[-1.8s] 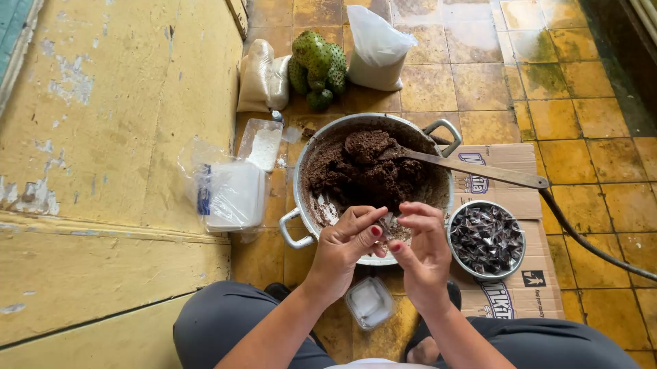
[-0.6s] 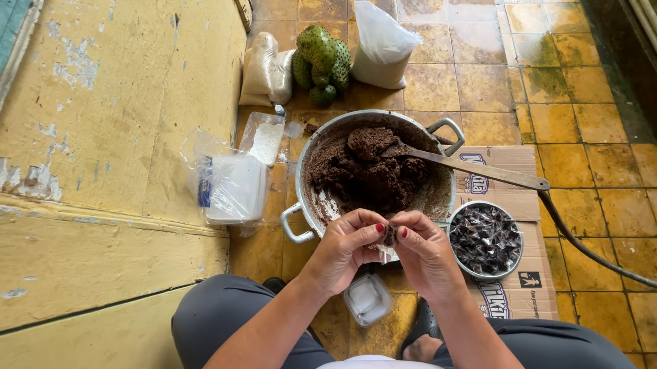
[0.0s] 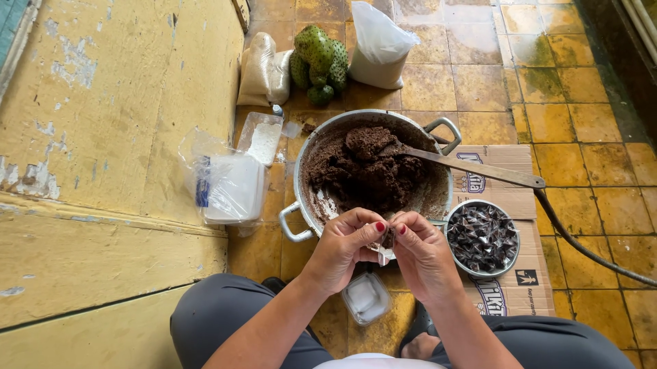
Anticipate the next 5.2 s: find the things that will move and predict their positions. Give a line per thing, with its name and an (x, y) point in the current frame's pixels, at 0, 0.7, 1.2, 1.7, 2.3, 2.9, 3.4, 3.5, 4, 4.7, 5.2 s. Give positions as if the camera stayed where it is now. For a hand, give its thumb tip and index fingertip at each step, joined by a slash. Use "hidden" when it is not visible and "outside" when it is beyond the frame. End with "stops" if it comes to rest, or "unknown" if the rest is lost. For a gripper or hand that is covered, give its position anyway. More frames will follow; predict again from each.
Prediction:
brown sweet in clear plastic wrapper: (387, 239) (385, 240) (383, 225) (382, 222) (393, 231) (400, 240) (400, 243) (400, 243) (401, 242) (390, 233) (394, 234)
left hand: (385, 223)/(386, 224) (385, 224)/(388, 224) (376, 219)/(379, 215) (373, 217)/(378, 208) (385, 232)/(389, 220) (390, 243)/(397, 231) (392, 246)/(396, 235) (394, 247)/(397, 235) (395, 249)/(397, 239) (382, 228)/(380, 208) (388, 241)/(390, 222)
right hand: (399, 224)/(395, 227) (395, 228)/(396, 232) (398, 235)/(396, 223) (385, 237)/(389, 215) (402, 242)/(404, 228) (412, 246)/(408, 239) (408, 247)/(409, 241) (409, 246)/(409, 242) (410, 247)/(408, 243) (398, 229)/(391, 221) (406, 235)/(405, 229)

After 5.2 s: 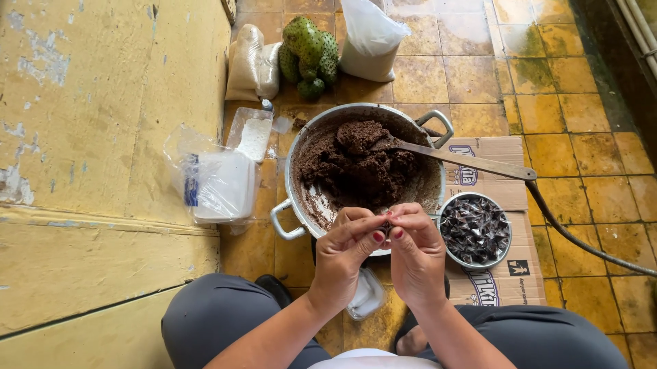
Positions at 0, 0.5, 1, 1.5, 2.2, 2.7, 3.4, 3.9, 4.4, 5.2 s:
brown sweet in clear plastic wrapper: (386, 232) (392, 241) (394, 244) (389, 241) (388, 238) (391, 224) (469, 218) hidden hidden hidden
left hand: (381, 238)/(382, 219) (388, 250)/(386, 239) (388, 253)/(387, 242) (386, 249)/(383, 243) (387, 245)/(385, 239) (386, 231)/(386, 224) (410, 228)/(415, 214) (377, 207)/(386, 200) (375, 198)/(367, 218) (344, 224)/(337, 237)
right hand: (398, 232)/(397, 226) (399, 247)/(401, 239) (403, 251)/(400, 243) (395, 246)/(394, 242) (396, 243)/(393, 240) (403, 230)/(398, 223) (497, 208)/(480, 201) (500, 229)/(501, 230) (372, 290)/(383, 276) (376, 274)/(380, 273)

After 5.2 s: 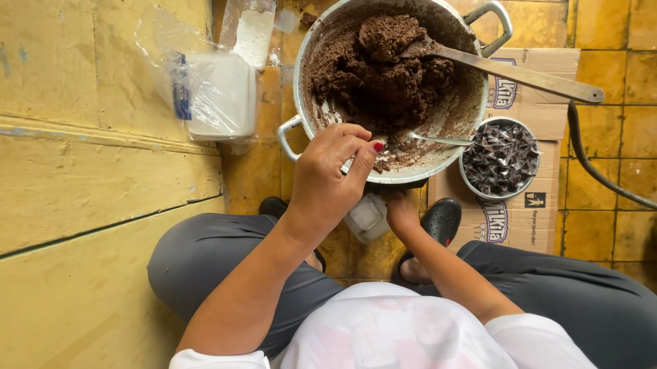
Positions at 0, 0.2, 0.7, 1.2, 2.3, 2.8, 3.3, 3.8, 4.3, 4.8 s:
small clear plastic wrapper sheet: hidden hidden (385, 194) (395, 193) (319, 82) (290, 79) (309, 87) (303, 90) (307, 91) (319, 89)
small metal spoon: (435, 139) (435, 139) (435, 139) (435, 139) (435, 139) (425, 126) (371, 109) (373, 112) (386, 111) (369, 138)
left hand: (380, 144)/(369, 160) (382, 153)/(376, 168) (382, 209)/(385, 186) (397, 181)/(384, 193) (305, 98)/(305, 76) (277, 95)/(272, 65) (291, 99)/(292, 72) (287, 98)/(287, 72) (297, 108)/(281, 60) (307, 103)/(309, 74)
right hand: (388, 200)/(392, 199) (390, 203)/(391, 204) (390, 198)/(387, 209) (404, 190)/(398, 204) (391, 211)/(381, 211) (442, 142)/(445, 140) (387, 139)/(376, 113) (385, 127)/(378, 107) (399, 125)/(389, 112) (391, 147)/(378, 139)

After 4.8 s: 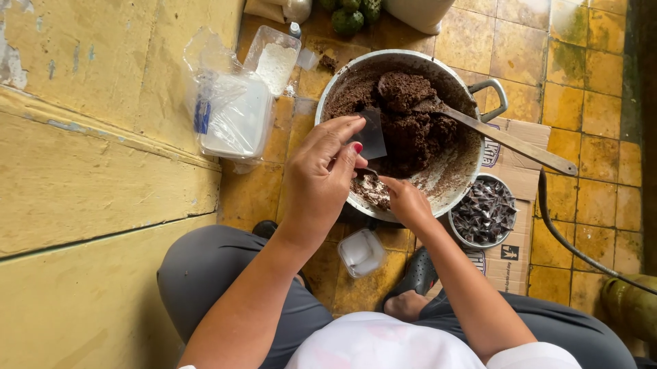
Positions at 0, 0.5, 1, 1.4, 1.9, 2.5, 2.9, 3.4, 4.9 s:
small clear plastic wrapper sheet: (370, 133) (374, 137) (375, 139) (376, 138) (378, 141) (377, 142) (372, 140) (377, 141) (382, 144)
small metal spoon: (376, 177) (371, 177) (393, 193) (377, 183) (402, 185) (390, 180) (417, 162) (398, 162) (393, 184)
left hand: (355, 143)/(364, 119) (358, 143)/(368, 124) (361, 145)/(372, 127) (362, 145)/(373, 128) (364, 148)/(375, 131) (362, 148)/(375, 132) (356, 147)/(369, 131) (362, 149)/(376, 132) (367, 151)/(382, 133)
right hand: (393, 188)/(382, 179) (382, 193)/(371, 180) (415, 205)/(400, 195) (393, 203)/(381, 189) (424, 206)/(408, 195) (405, 196)/(394, 183) (445, 178)/(430, 169) (408, 174)/(401, 168) (409, 197)/(399, 188)

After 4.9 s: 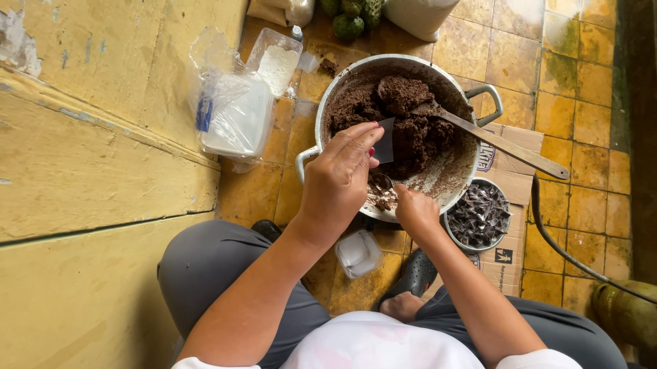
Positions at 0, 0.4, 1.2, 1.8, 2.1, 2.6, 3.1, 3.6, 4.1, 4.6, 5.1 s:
small clear plastic wrapper sheet: (382, 141) (381, 141) (368, 151) (384, 159) (380, 159) (374, 156) (380, 158) (382, 157) (382, 157) (390, 172) (400, 202)
small metal spoon: (390, 184) (379, 180) (423, 177) (413, 175) (407, 178) (422, 169) (413, 180) (414, 177) (417, 171) (422, 191) (425, 189)
left hand: (367, 148)/(382, 130) (366, 149)/(381, 132) (359, 164)/(369, 145) (385, 177)/(386, 147) (382, 175)/(379, 143) (369, 169)/(364, 138) (375, 174)/(372, 140) (380, 175)/(375, 141) (374, 172)/(370, 137) (376, 171)/(376, 154) (390, 192)/(394, 187)
right hand: (406, 199)/(396, 190) (399, 200)/(384, 185) (439, 201)/(427, 188) (422, 212)/(421, 190) (415, 213)/(415, 194) (425, 208)/(425, 187) (423, 210)/(420, 189) (424, 209)/(420, 188) (426, 208)/(424, 186) (424, 201)/(421, 191) (412, 207)/(412, 194)

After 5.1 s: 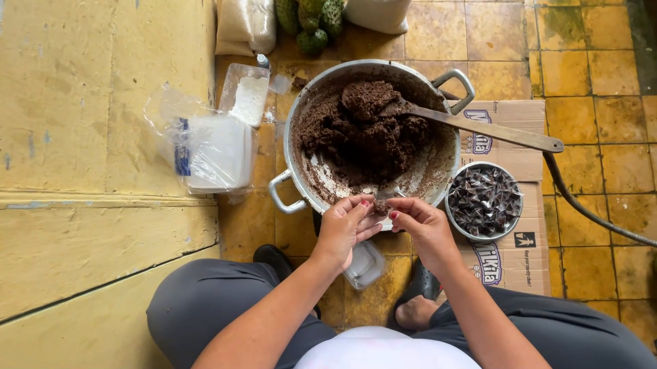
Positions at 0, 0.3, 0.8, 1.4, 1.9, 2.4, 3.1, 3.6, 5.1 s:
small clear plastic wrapper sheet: (380, 211) (378, 212) (378, 209) (380, 209) (382, 212) (386, 213) (396, 226) (401, 228) (318, 211)
left hand: (367, 203)/(372, 196) (363, 206)/(368, 201) (364, 208)/(373, 198) (386, 220)/(385, 191) (389, 224)/(388, 202) (387, 219)/(387, 203) (392, 227)/(399, 213) (395, 233)/(401, 217) (303, 198)/(319, 187)
right hand: (391, 214)/(391, 201) (392, 215)/(385, 199) (392, 214)/(382, 197) (396, 219)/(387, 199) (402, 224)/(400, 213) (398, 220)/(398, 217) (408, 227)/(391, 191) (420, 231)/(380, 185) (328, 209)/(322, 200)

